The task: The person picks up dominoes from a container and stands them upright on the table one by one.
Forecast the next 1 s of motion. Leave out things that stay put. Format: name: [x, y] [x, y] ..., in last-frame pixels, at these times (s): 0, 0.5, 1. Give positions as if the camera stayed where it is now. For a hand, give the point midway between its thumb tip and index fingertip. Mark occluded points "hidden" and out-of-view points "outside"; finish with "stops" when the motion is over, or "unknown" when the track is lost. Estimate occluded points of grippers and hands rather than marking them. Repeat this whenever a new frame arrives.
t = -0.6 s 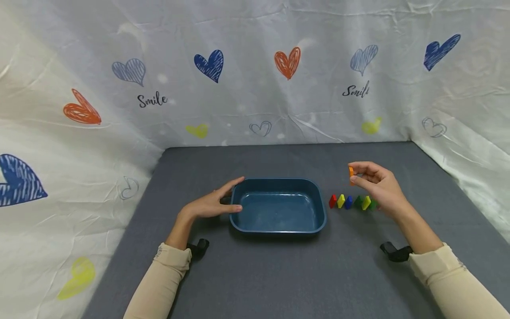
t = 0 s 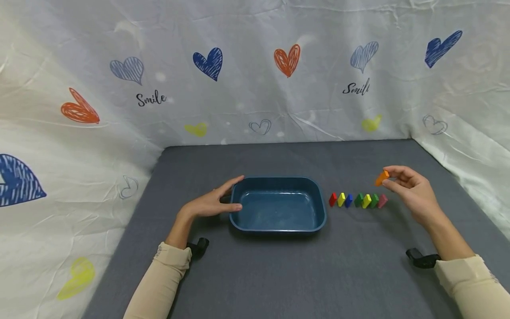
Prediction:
orange domino: [382, 178] [397, 192] [390, 200]
right hand: [381, 177] [395, 191] [388, 198]

